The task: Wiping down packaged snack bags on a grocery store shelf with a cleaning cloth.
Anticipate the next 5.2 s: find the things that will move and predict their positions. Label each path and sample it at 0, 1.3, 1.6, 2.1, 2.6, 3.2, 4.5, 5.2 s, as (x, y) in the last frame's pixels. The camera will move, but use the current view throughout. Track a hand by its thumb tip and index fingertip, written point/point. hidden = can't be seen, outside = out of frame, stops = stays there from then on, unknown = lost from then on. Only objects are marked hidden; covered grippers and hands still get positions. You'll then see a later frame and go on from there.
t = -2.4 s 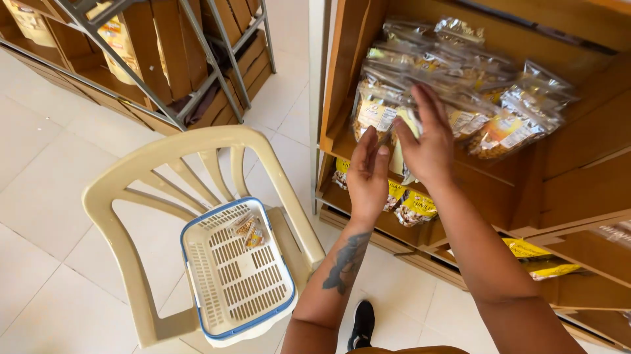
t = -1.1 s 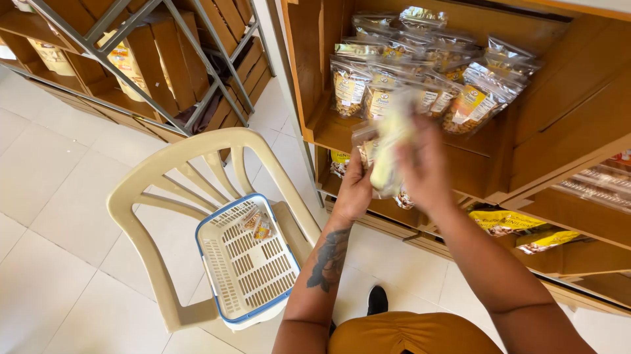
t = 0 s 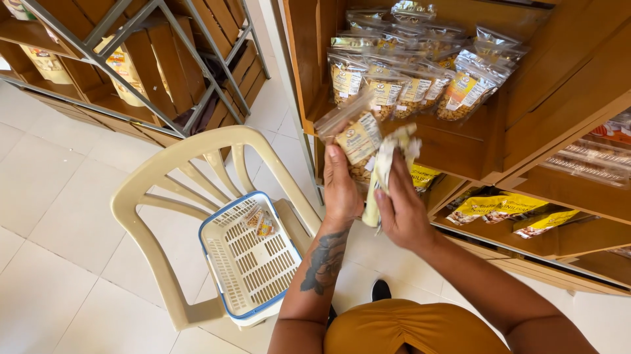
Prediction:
pale yellow cleaning cloth: (386, 172) (408, 201) (401, 196) (386, 185) (395, 177) (392, 221) (388, 182) (316, 204)
clear nut bag with pale label: (355, 138) (389, 154) (380, 170) (369, 163) (376, 159) (371, 151) (371, 172) (281, 212)
left hand: (334, 152)/(340, 128) (380, 159)/(380, 127) (351, 175)/(386, 129) (351, 166)/(380, 147) (386, 166)/(373, 128) (392, 165)/(351, 134) (362, 182)/(385, 150) (288, 214)/(284, 205)
right hand: (380, 190)/(383, 154) (404, 202)/(407, 180) (405, 189)/(401, 153) (386, 180)/(382, 147) (399, 174)/(397, 138) (402, 188)/(392, 183) (385, 190)/(386, 150) (308, 200)/(307, 182)

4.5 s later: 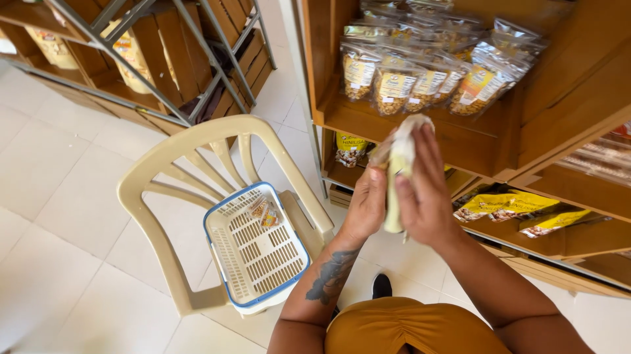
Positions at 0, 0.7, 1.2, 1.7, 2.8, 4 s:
pale yellow cleaning cloth: (401, 167) (323, 188) (282, 207) (287, 216) (369, 150) (450, 85)
clear nut bag with pale label: (385, 155) (292, 195) (258, 213) (267, 220) (261, 220) (261, 220)
clear nut bag with pale label: (394, 87) (394, 87) (394, 87) (394, 87) (394, 87) (407, 100)
left hand: (374, 166)/(399, 135) (294, 197)/(290, 187) (259, 215)/(256, 211) (271, 222)/(267, 219) (361, 138)/(358, 124) (407, 105)/(401, 86)
right hand: (397, 175)/(401, 134) (315, 184)/(314, 166) (274, 204)/(269, 193) (283, 214)/(278, 204) (369, 139)/(366, 130) (440, 69)/(439, 61)

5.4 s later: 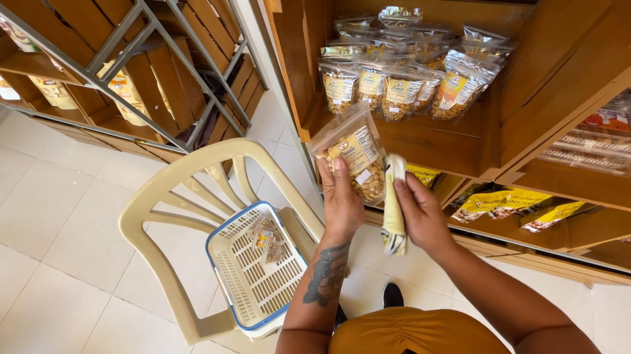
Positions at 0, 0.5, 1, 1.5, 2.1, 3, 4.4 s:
pale yellow cleaning cloth: (394, 205) (419, 186) (388, 194) (388, 178) (392, 225) (374, 182) (295, 239)
clear nut bag with pale label: (353, 152) (384, 160) (373, 156) (370, 156) (365, 160) (364, 149) (272, 243)
left hand: (333, 162)/(330, 140) (378, 162)/(336, 132) (366, 170)/(379, 134) (382, 181)/(378, 147) (384, 183)/(354, 141) (348, 176)/(365, 146) (271, 251)/(267, 246)
right hand: (397, 186)/(383, 177) (416, 169)/(413, 161) (389, 202)/(388, 156) (393, 177)/(390, 138) (408, 180)/(386, 182) (364, 204)/(366, 165) (285, 234)/(278, 227)

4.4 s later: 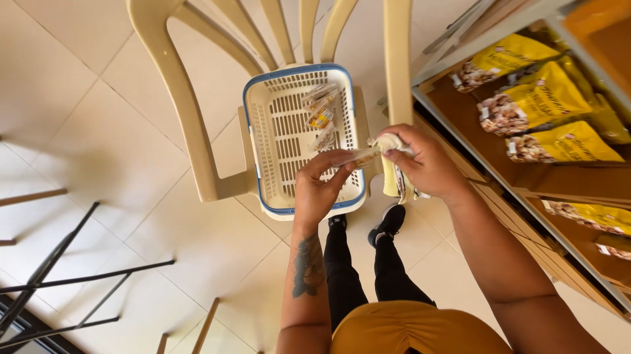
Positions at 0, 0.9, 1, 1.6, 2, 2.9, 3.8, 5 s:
pale yellow cleaning cloth: (394, 165) (353, 167) (358, 168) (418, 162) outside outside outside outside
clear nut bag with pale label: (361, 157) (329, 164) (327, 169) (330, 156) stops
left hand: (355, 166)/(353, 158) (325, 177)/(322, 170) (320, 178)/(320, 173) (402, 142)/(406, 129) (626, 104)/outside outside outside outside
right hand: (383, 153)/(378, 138) (350, 162)/(344, 147) (352, 162)/(352, 143) (420, 144)/(420, 128) outside outside outside outside

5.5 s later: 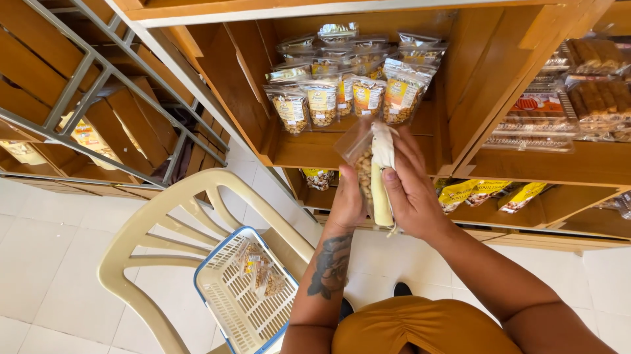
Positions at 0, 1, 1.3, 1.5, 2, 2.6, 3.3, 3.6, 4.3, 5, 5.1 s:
pale yellow cleaning cloth: (382, 174) (382, 194) (390, 211) (396, 212) (385, 211) (407, 213) (380, 169) (376, 170) (379, 180) (283, 239) (274, 248)
clear nut bag with pale label: (362, 162) (349, 156) (361, 166) (369, 174) (349, 161) (351, 161) (360, 141) (357, 148) (356, 169) (258, 255) (250, 265)
left hand: (335, 166)/(370, 129) (342, 165)/(326, 121) (371, 188)/(338, 141) (399, 191)/(355, 159) (354, 168)/(305, 133) (361, 171)/(311, 131) (343, 156)/(380, 143) (351, 162)/(367, 132) (368, 177)/(357, 145) (266, 254)/(259, 248) (255, 263)/(250, 259)
right hand: (388, 172)/(381, 139) (390, 179)/(379, 161) (399, 171)/(383, 174) (399, 170)/(385, 173) (404, 169)/(377, 170) (419, 171)/(396, 174) (376, 185)/(372, 147) (376, 181)/(371, 146) (381, 171)/(371, 167) (274, 238)/(270, 226) (265, 247)/(261, 237)

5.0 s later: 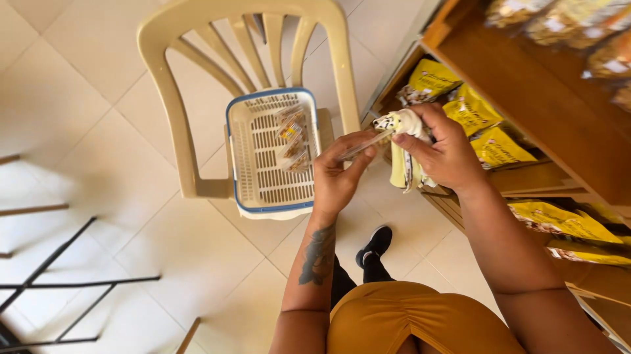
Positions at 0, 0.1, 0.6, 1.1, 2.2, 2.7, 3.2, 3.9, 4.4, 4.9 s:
pale yellow cleaning cloth: (406, 146) (379, 148) (325, 168) (319, 173) (584, 80) (620, 23) outside outside outside outside
clear nut bag with pale label: (363, 147) (341, 151) (301, 170) (308, 180) (298, 175) stops
clear nut bag with orange label: (620, 16) (620, 16) (620, 16) (620, 16) (620, 16) outside (580, 99) outside outside outside
left hand: (379, 152)/(374, 140) (351, 151)/(347, 144) (297, 173)/(296, 166) (302, 187)/(304, 180) (566, 66)/(583, 46) outside (628, 87)/outside outside outside outside
right hand: (395, 138)/(399, 121) (368, 141)/(370, 126) (316, 164)/(315, 155) (321, 175)/(315, 165) (598, 49)/outside outside outside outside outside outside

